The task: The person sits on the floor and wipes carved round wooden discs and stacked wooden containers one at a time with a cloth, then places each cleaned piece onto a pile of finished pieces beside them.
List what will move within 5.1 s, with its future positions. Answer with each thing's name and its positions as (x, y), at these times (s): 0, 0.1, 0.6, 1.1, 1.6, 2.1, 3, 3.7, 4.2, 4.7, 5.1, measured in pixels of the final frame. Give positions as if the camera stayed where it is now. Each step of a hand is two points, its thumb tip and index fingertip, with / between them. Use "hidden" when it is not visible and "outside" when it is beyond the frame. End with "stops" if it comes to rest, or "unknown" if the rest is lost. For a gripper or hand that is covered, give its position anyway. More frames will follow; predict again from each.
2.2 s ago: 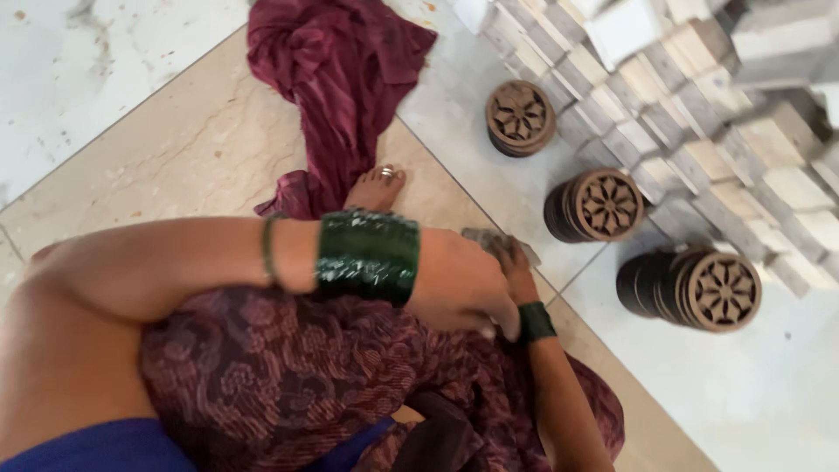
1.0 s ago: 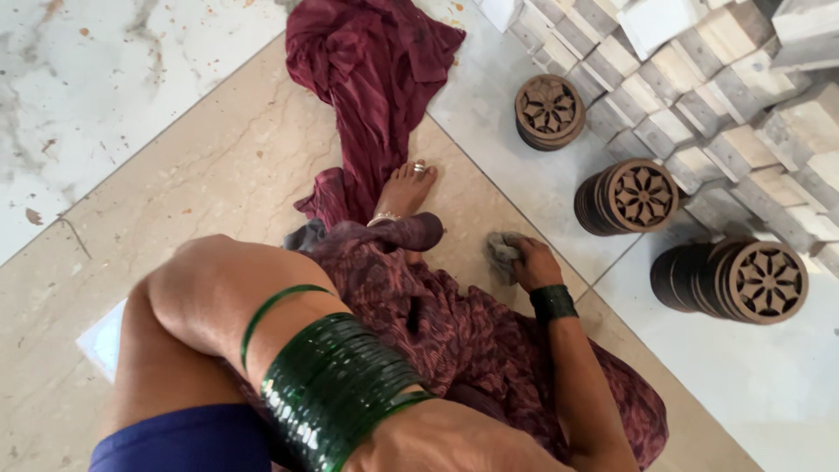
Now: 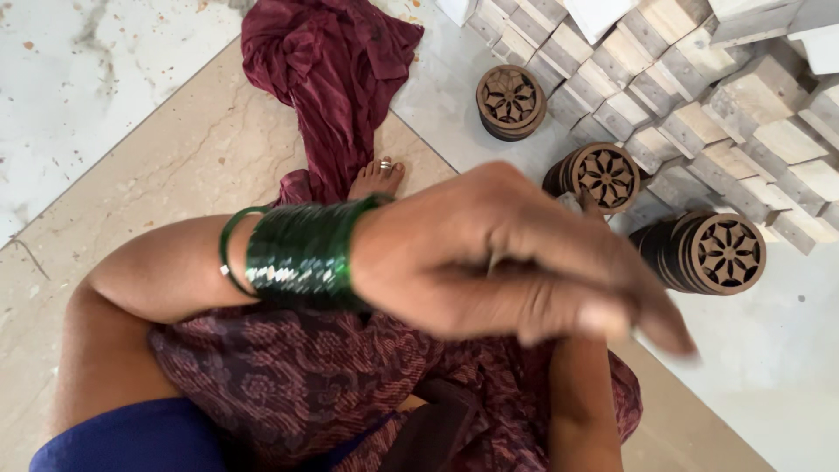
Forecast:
grey wiping cloth: (572, 203) (573, 205) (579, 216) (532, 219) (506, 206) (509, 208) (498, 216) (496, 218) (497, 220) (503, 219) (518, 217)
carved round wooden disc: (606, 177) (606, 177) (580, 174) (499, 191) (489, 200) (493, 201) (478, 206) (486, 200) (489, 201) (498, 199) (494, 205)
left hand: (575, 333)/(624, 338) (591, 271)/(631, 282) (515, 224)/(548, 190) (482, 202)/(501, 186) (475, 213)/(485, 202) (477, 216)/(485, 204) (471, 216)/(478, 208) (477, 206)/(487, 201) (484, 210)/(487, 202) (493, 205)/(501, 195) (485, 214)/(491, 203)
right hand: (567, 214)/(580, 196) (565, 215)/(579, 198) (587, 212)/(602, 193) (557, 215)/(559, 192) (511, 214)/(522, 191) (505, 218)/(518, 197) (492, 226)/(503, 206) (493, 220)/(501, 200) (493, 218)/(501, 201) (500, 217)/(510, 199) (513, 220)/(521, 205)

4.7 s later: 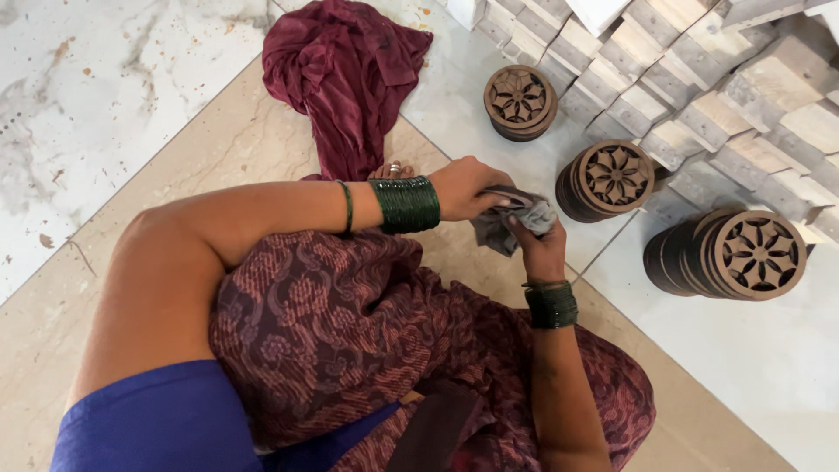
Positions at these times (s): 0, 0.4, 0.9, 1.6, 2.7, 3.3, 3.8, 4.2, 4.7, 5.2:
grey wiping cloth: (514, 220) (528, 217) (529, 219) (488, 233) (488, 233) (488, 233) (488, 233) (488, 233) (488, 233) (489, 203)
carved round wooden disc: (505, 198) (501, 204) (502, 201) (498, 184) (520, 171) (514, 176) (526, 181) (512, 190) (526, 120) (517, 97)
left hand: (502, 205)/(510, 195) (494, 214)/(501, 203) (500, 210)/(509, 199) (506, 163)/(506, 159) (505, 170)/(498, 169) (504, 174)/(498, 170) (499, 190)/(501, 170) (492, 208)/(502, 207) (478, 224)/(489, 226) (472, 248)/(479, 251)
right hand: (511, 218)/(521, 199) (523, 220)/(531, 205) (519, 219)/(528, 205) (505, 228)/(527, 193) (504, 219)/(557, 180) (490, 228)/(530, 186) (500, 226)/(533, 196) (497, 223)/(530, 198) (509, 162)/(544, 130) (474, 231)/(489, 203)

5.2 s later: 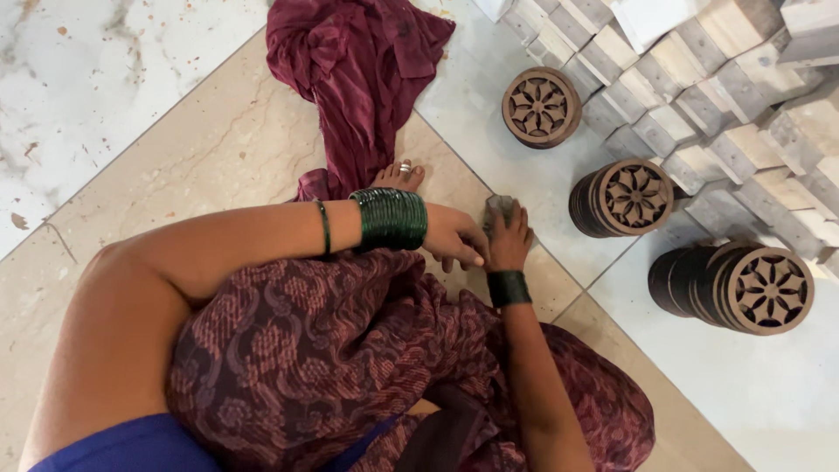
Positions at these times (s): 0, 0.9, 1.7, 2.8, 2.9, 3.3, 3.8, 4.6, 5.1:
grey wiping cloth: (501, 214) hidden (611, 256) (563, 283) (548, 274) (529, 272) (497, 269) (510, 193) (504, 168)
left hand: (479, 259)/(484, 260) (488, 261)/(490, 261) (517, 254)/(521, 254) (507, 246)/(514, 238) (510, 236)/(516, 226) (539, 183)/(542, 177) (506, 169)/(532, 163) (551, 209)/(543, 188) (534, 180)/(519, 174)
right hand: (476, 231)/(494, 203) (813, 227)/(831, 206) (661, 273)/(653, 255) (505, 258)/(513, 253) (503, 255)/(514, 249) (509, 254)/(525, 247) (494, 254)/(498, 251) (591, 208)/(573, 198) (586, 211)/(617, 199)

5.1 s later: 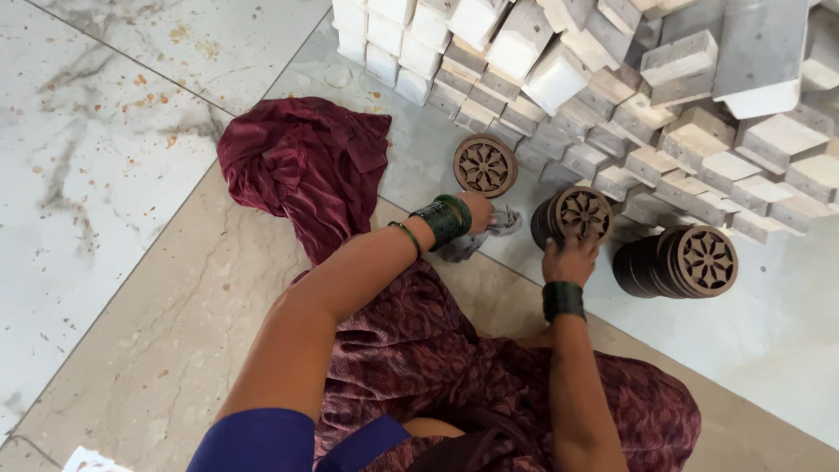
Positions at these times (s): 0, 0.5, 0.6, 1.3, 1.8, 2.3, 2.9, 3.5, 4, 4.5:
grey wiping cloth: (482, 229) (477, 241) (479, 240) (477, 237) (477, 254) (479, 257) (471, 256) (468, 261) (463, 271) (472, 269)
carved round wooden disc: (582, 215) (588, 219) (593, 223) (516, 266) (515, 262) (518, 272) (542, 260) (514, 271) (533, 262) (531, 236)
left hand: (495, 224)/(479, 221) (500, 223)/(486, 223) (502, 220)/(491, 219) (518, 253)/(530, 225) (503, 207)/(494, 207) (515, 215)/(518, 202) (463, 288)/(457, 276) (463, 262)/(460, 256) (505, 264)/(471, 258) (511, 239)/(499, 232)
right hand: (546, 237)/(567, 220) (567, 234)/(581, 230) (576, 234)/(592, 231) (500, 263)/(507, 251) (520, 278)/(521, 274) (523, 283)/(517, 270) (555, 270)/(549, 258) (521, 282)/(526, 271) (546, 279)/(540, 268) (500, 298)/(505, 296)

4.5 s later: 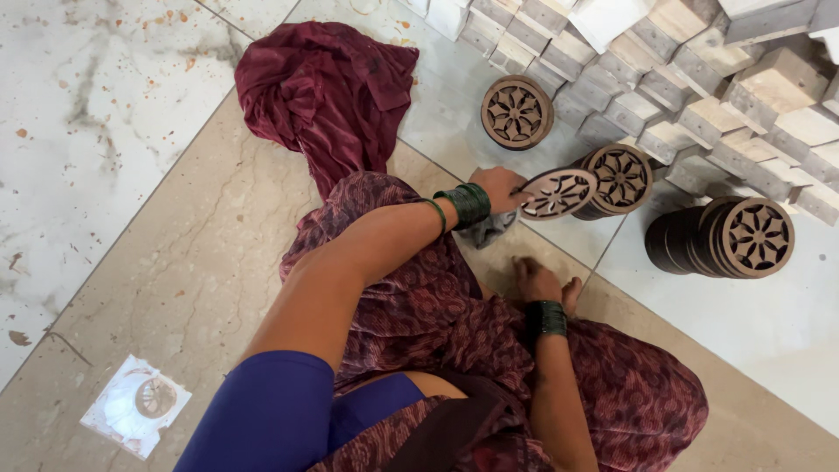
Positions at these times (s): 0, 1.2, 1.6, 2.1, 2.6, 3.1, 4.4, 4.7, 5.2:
grey wiping cloth: (490, 226) (481, 225) (486, 224) (487, 226) (487, 229) (487, 226) (484, 207) stops
carved round wooden disc: (556, 194) (525, 248) (532, 233) (547, 223) (559, 218) (562, 214) (512, 116) (514, 118) (523, 114)
left hand: (535, 197)/(523, 189) (511, 220)/(514, 218) (521, 216)/(526, 209) (513, 204)/(552, 184) (539, 225)/(529, 203) (539, 212)/(531, 202) (501, 124)/(483, 111) (503, 135)/(472, 106) (500, 140)/(483, 109)
right hand: (516, 259)/(522, 257) (542, 249)/(553, 236) (552, 249)/(554, 235) (562, 252)/(576, 237) (562, 254)/(582, 235) (566, 248)/(567, 243) (496, 257)/(495, 246) stops

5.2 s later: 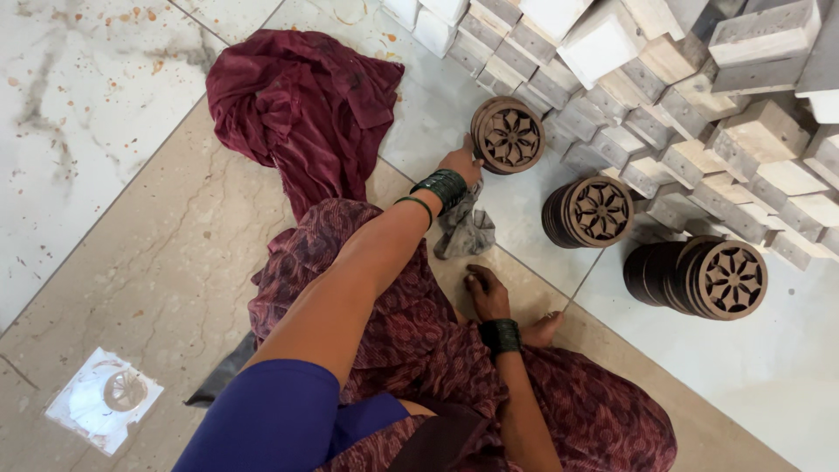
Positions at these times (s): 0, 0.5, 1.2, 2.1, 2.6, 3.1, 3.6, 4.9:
grey wiping cloth: (464, 228) (464, 229) (467, 231) (457, 247) (487, 250) (523, 210) (521, 247) (458, 271)
carved round wooden disc: (600, 210) (600, 210) (600, 210) (600, 210) (598, 214) (570, 221) (522, 282) (523, 245)
left hand: (485, 157)/(469, 124) (478, 163)/(476, 123) (465, 202)/(470, 176) (506, 243)/(485, 244) (528, 218)/(495, 229) (510, 251)/(540, 236) (514, 256)/(529, 245) (455, 260)/(451, 254)
right hand: (471, 278)/(470, 266) (472, 278)/(470, 267) (471, 273)/(469, 262) (560, 239)/(573, 220) (573, 233)/(580, 224) (576, 248)/(583, 238) (523, 265)/(523, 255) (529, 261)/(534, 254)

